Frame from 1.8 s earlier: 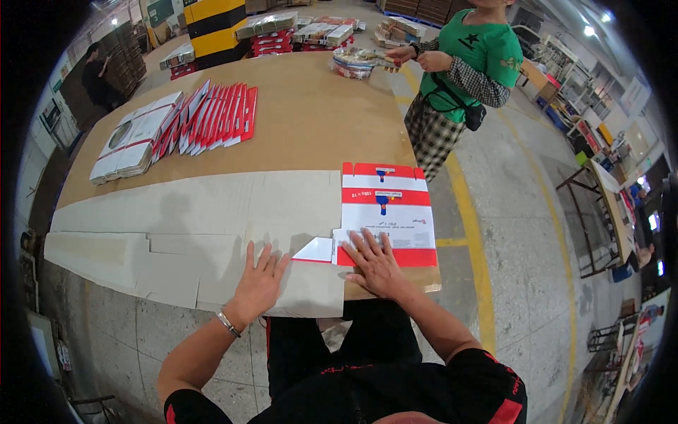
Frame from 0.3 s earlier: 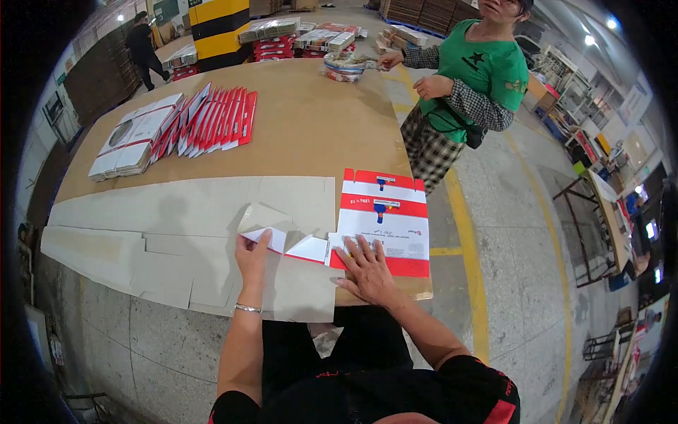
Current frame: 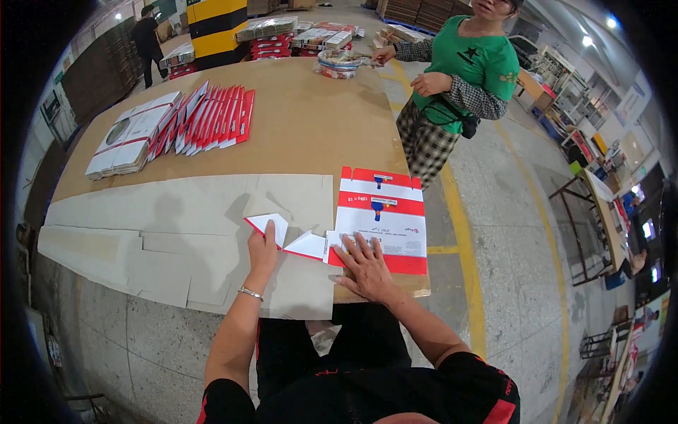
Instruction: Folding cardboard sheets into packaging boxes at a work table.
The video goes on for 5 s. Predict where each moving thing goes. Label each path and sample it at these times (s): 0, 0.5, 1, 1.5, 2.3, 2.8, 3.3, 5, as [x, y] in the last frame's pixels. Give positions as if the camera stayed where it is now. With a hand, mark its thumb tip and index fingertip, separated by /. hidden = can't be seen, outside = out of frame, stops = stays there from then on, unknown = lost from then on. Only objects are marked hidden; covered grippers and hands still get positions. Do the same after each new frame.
red and white cardboard box blank: [366, 225] [368, 219] [366, 225] [366, 227] [367, 228] [367, 230] [370, 228] [243, 119]
left hand: [273, 223]/[272, 226] [295, 242]/[309, 214] [316, 262]/[327, 236] [317, 263]/[322, 237] [318, 258]/[319, 232] [320, 260]/[314, 233] [330, 245]/[316, 218] [277, 283]/[269, 255]
right hand: [336, 280]/[337, 246] [368, 259]/[352, 239] [361, 264]/[344, 245] [348, 273]/[343, 251] [348, 269]/[346, 246] [348, 269]/[349, 245] [349, 268]/[349, 245] [265, 186]/[261, 162]

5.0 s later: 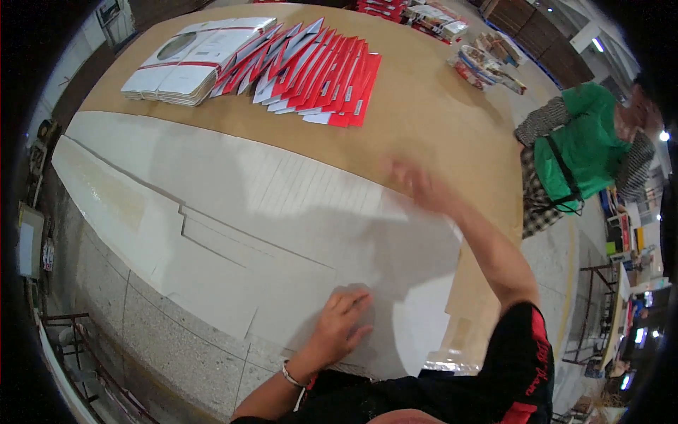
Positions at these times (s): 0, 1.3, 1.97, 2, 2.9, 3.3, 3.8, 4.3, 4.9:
red and white cardboard box blank: [339, 281] [439, 299] [434, 289] [433, 289] [472, 294] [417, 264] [468, 278] [469, 305] [447, 286]
left hand: [369, 329]/[371, 296] [373, 325]/[391, 310] [427, 326]/[433, 310] [433, 321]/[435, 303] [432, 325]/[449, 306] [416, 316]/[423, 296] [348, 320]/[368, 300] [381, 297]/[374, 286] [371, 330]/[369, 279]
right hand: [387, 201]/[387, 162] [491, 362]/[492, 352] [479, 337]/[505, 324] [478, 333]/[504, 321] [459, 316]/[453, 310] [444, 320]/[445, 301] [499, 319]/[510, 301] [494, 326]/[505, 306] [407, 326]/[415, 292]

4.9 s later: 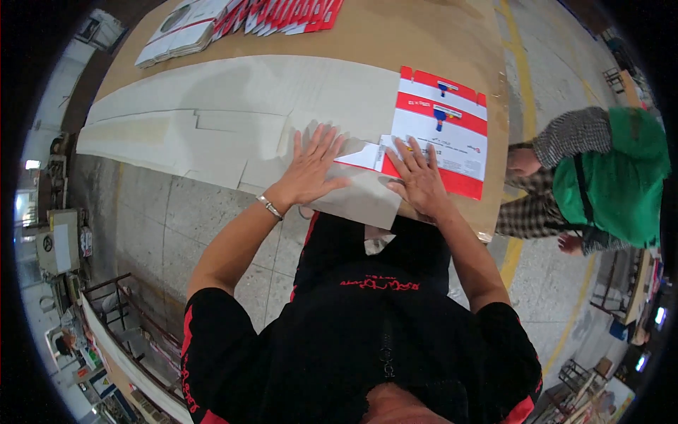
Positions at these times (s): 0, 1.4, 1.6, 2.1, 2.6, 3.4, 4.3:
red and white cardboard box blank: [418, 143] [444, 134] [450, 139] [449, 137] [445, 134] [434, 129] [354, 14]
left hand: [347, 185]/[339, 137] [337, 140]/[340, 109] [344, 156]/[367, 132] [363, 167]/[375, 141] [362, 165]/[370, 136] [396, 123]/[387, 102] [336, 166]/[331, 135]
right hand: [386, 185]/[388, 150] [417, 176]/[395, 148] [412, 174]/[395, 147] [409, 183]/[389, 160] [402, 185]/[389, 163] [415, 212]/[416, 193] [420, 45]/[423, 38]

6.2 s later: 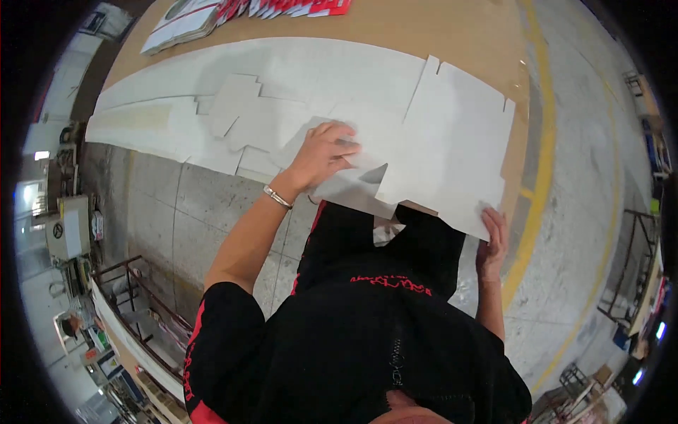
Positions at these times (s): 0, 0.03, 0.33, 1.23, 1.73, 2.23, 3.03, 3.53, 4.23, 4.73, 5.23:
red and white cardboard box blank: [397, 143] [400, 144] [402, 146] [442, 132] [415, 94] [443, 123] [429, 122] [425, 125] [422, 118] [449, 119] [452, 116]
left hand: [348, 155]/[358, 141] [350, 155]/[359, 142] [374, 161]/[382, 146] [449, 166]/[451, 141] [420, 168]/[427, 138] [330, 166]/[344, 143] [377, 156]/[368, 111] [319, 164]/[311, 128] [300, 111]/[269, 105] [337, 117]/[337, 92] [372, 151]/[384, 122]
right hand: [490, 228]/[489, 214] [483, 229]/[485, 215] [479, 221]/[505, 200] [483, 179]/[493, 162] [448, 154]/[453, 135] [499, 164]/[497, 136] [404, 175]/[408, 137] [385, 166]/[389, 129] [382, 165]/[389, 127] [417, 165]/[403, 137] [423, 165]/[404, 140]

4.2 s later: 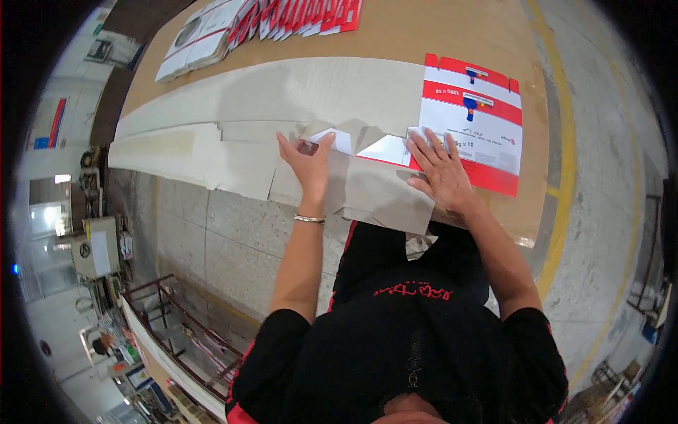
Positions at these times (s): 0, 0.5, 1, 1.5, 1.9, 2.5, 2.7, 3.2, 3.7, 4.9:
red and white cardboard box blank: [445, 132] [470, 132] [472, 127] [468, 127] [468, 126] [465, 127] [462, 119] [465, 136] [429, 55] [360, 8]
red and white cardboard box blank: hidden hidden hidden hidden hidden hidden hidden hidden [350, 145] [373, 147]
left hand: [326, 132]/[295, 127] [362, 136]/[360, 111] [399, 166]/[409, 137] [401, 163]/[410, 138] [403, 165]/[410, 141] [409, 161]/[414, 130] [422, 133]/[413, 96] [458, 159]/[470, 130] [389, 171]/[383, 144] [378, 198]/[382, 140]
right hand: [411, 181]/[414, 142] [444, 178]/[428, 151] [450, 177]/[430, 154] [447, 183]/[429, 160] [450, 182]/[429, 161] [456, 183]/[435, 159] [457, 183]/[435, 157] [488, 228]/[479, 198] [503, 92]/[507, 68] [463, 192]/[452, 178]

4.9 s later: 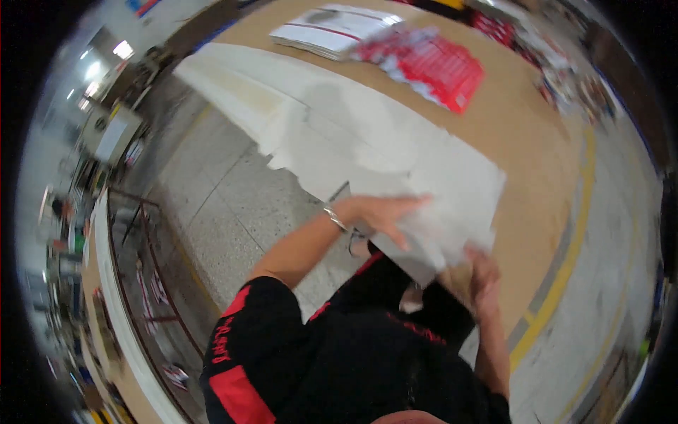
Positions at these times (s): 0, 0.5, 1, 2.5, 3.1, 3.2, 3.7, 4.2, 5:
red and white cardboard box blank: [424, 201] [448, 233] [440, 213] [489, 240] [479, 209] [487, 227] [496, 243] [480, 229] [474, 229]
left hand: [407, 243]/[431, 200] [396, 226]/[414, 220] [391, 202]/[399, 196] [462, 253]/[473, 234] [418, 263]/[434, 224] [396, 238]/[411, 214] [411, 215]/[413, 214] [427, 238]/[434, 200] [380, 196]/[393, 171]
right hand: [472, 269]/[469, 254] [480, 323]/[489, 309] [466, 319]/[472, 301] [479, 256]/[480, 249] [516, 251]/[520, 228] [524, 264]/[530, 240] [512, 286]/[522, 266] [433, 257]/[449, 225] unknown

